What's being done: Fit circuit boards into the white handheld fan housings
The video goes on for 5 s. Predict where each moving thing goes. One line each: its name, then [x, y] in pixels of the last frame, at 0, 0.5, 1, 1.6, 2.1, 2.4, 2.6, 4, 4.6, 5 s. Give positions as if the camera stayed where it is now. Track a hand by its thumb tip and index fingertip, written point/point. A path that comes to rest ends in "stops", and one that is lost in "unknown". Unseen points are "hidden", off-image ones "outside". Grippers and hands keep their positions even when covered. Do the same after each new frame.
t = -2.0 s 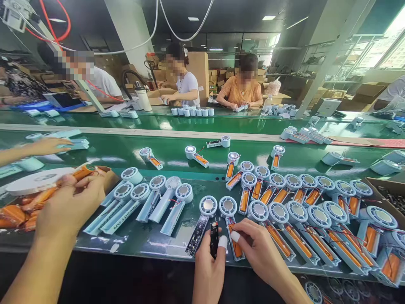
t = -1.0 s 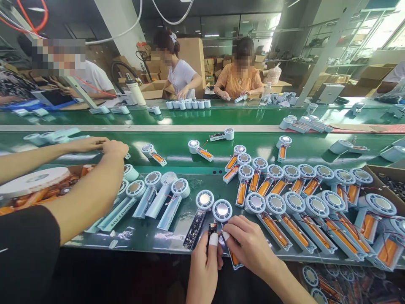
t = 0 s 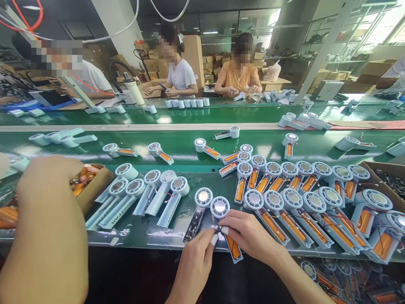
narrow black circuit board: [215, 233] [208, 234] [208, 236] [210, 233] [207, 236] [207, 234] [208, 234] [205, 239] [210, 236] [211, 241]
left hand: [210, 237]/[222, 233] [205, 240]/[209, 224] [203, 250]/[222, 230] [208, 243]/[215, 243] [213, 234]/[217, 235] [215, 231]/[217, 232] [215, 232]/[217, 233] [210, 238]/[216, 230] [207, 245]/[210, 224] [204, 253]/[216, 223]
right hand: [226, 226]/[217, 227] [244, 226]/[234, 217] [238, 220]/[227, 216] [219, 226]/[213, 221] [223, 230]/[209, 226] [224, 233]/[211, 225] [224, 233]/[213, 229] [222, 227]/[212, 229] [234, 230]/[226, 224] [232, 229]/[228, 233]

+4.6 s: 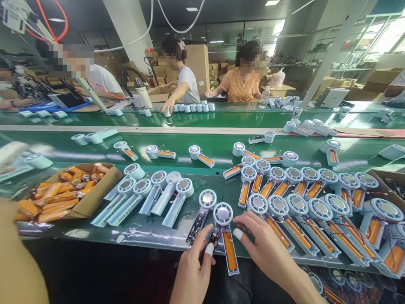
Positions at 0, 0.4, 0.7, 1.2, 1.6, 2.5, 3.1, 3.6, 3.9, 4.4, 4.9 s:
narrow black circuit board: [214, 238] [214, 243] [214, 248] [214, 245] [215, 249] [215, 244] [209, 245] [224, 259] [235, 269] [240, 261] [246, 254]
left hand: [210, 246]/[213, 226] [207, 254]/[220, 225] [207, 264]/[225, 243] [212, 258]/[226, 237] [213, 253]/[221, 241] [211, 248]/[219, 231] [208, 247]/[219, 233] [212, 244]/[222, 232] [208, 244]/[216, 230] [213, 233]/[227, 237] [221, 230]/[229, 230]
right hand: [237, 233]/[229, 226] [236, 232]/[231, 236] [226, 236]/[219, 238] [225, 232]/[221, 236] [229, 233]/[218, 229] [228, 235]/[219, 238] [221, 236]/[212, 235] [216, 235]/[216, 240] [219, 239]/[217, 236] [220, 252]/[223, 253] [232, 229]/[231, 228]

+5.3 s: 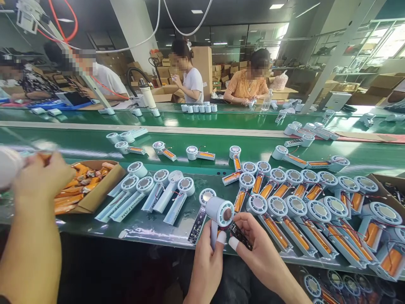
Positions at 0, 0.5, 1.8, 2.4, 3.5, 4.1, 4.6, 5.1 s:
white handheld fan housing with orange battery: [219, 226] [223, 229] [223, 227] [224, 226] [225, 227] [228, 218] stops
narrow black circuit board: [240, 236] [241, 250] [233, 238] [232, 247] [230, 246] [231, 232] stops
left hand: [221, 232]/[217, 219] [221, 237]/[223, 226] [220, 230]/[218, 218] [219, 227]/[216, 218] [221, 226]/[226, 226] [207, 235]/[205, 220] [206, 236]/[206, 227] [206, 236]/[205, 225]
right hand: [232, 238]/[231, 224] [243, 257]/[242, 254] [234, 245]/[229, 227] [245, 274]/[229, 222] [229, 268]/[228, 229] [233, 250]/[228, 226] stops

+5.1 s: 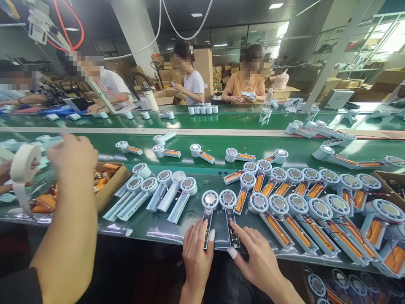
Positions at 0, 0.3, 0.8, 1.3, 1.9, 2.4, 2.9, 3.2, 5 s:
white handheld fan housing with orange battery: [230, 216] [231, 216] [231, 215] [230, 215] [230, 216] [228, 216] [221, 208] [238, 148] [296, 141]
narrow black circuit board: [233, 230] [233, 229] [233, 229] [233, 228] [233, 230] [231, 230] [227, 215] hidden [300, 145]
white handheld fan housing with black circuit board: [208, 216] [209, 216] [208, 215] [208, 216] [208, 216] [207, 216] [211, 219] [235, 156] [289, 143]
white handheld fan housing with orange battery: [201, 154] [201, 154] [201, 154] [201, 154] [201, 154] [201, 154] [201, 154] [201, 154] [230, 150]
left hand: [209, 233]/[208, 222] [207, 234]/[209, 219] [209, 231]/[210, 218] [209, 230]/[210, 219] [208, 231]/[210, 219] [211, 234]/[211, 220] [169, 229]/[188, 223] [203, 211]/[210, 210] [216, 215]/[221, 214]
right hand: [234, 246]/[231, 224] [234, 246]/[229, 220] [235, 245]/[229, 219] [235, 245]/[229, 219] [235, 244]/[228, 219] [230, 247]/[226, 220] [219, 236]/[219, 231] [243, 165]/[241, 168] [234, 152]/[236, 149]

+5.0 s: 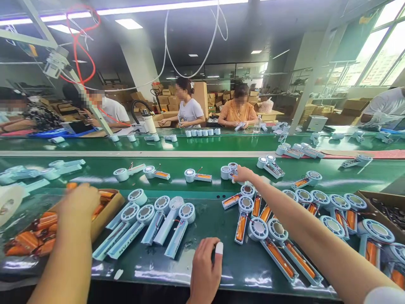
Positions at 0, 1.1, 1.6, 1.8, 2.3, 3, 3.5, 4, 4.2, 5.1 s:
white handheld fan housing with orange battery: [228, 174] hidden [221, 236] [216, 239] [214, 237] [214, 240] [214, 251] [212, 254] [211, 256] [214, 264]
white handheld fan housing with orange battery: [236, 171] [232, 231] stops
narrow black circuit board: hidden hidden hidden hidden [209, 258] [192, 265] [200, 266] [196, 269] [192, 270] [203, 279]
right hand: [232, 175]/[234, 171] [355, 208]/[345, 206] [369, 193]/[375, 195] unknown

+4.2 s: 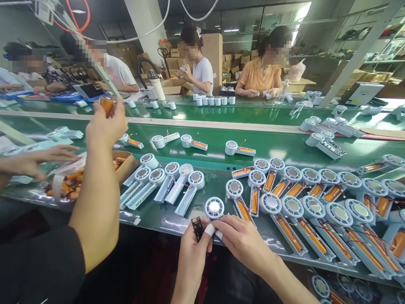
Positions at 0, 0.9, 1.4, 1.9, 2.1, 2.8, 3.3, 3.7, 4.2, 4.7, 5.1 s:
white handheld fan housing with orange battery: [217, 220] [220, 226] [219, 225] [220, 230] [220, 230] [219, 228] [219, 230] stops
narrow black circuit board: [198, 229] [208, 236] [210, 236] [211, 236] [210, 236] [209, 231] [202, 237] [202, 237] [203, 238] [201, 242] [203, 237]
left hand: [213, 222]/[209, 224] [210, 242]/[215, 235] [209, 244]/[215, 235] [210, 241]/[218, 246] [209, 239]/[217, 244] [205, 237]/[213, 229] [202, 238]/[204, 228] [201, 240]/[203, 234] [204, 239]/[206, 234] [204, 241]/[210, 235] [200, 241]/[204, 224]
right hand: [224, 230]/[211, 226] [222, 231]/[220, 241] [219, 233]/[217, 243] [220, 234]/[212, 238] [218, 232]/[211, 235] [228, 226]/[220, 228] [221, 224]/[215, 225] [218, 229]/[205, 228] [216, 230]/[209, 230] [217, 229]/[207, 232] [236, 226]/[229, 220]

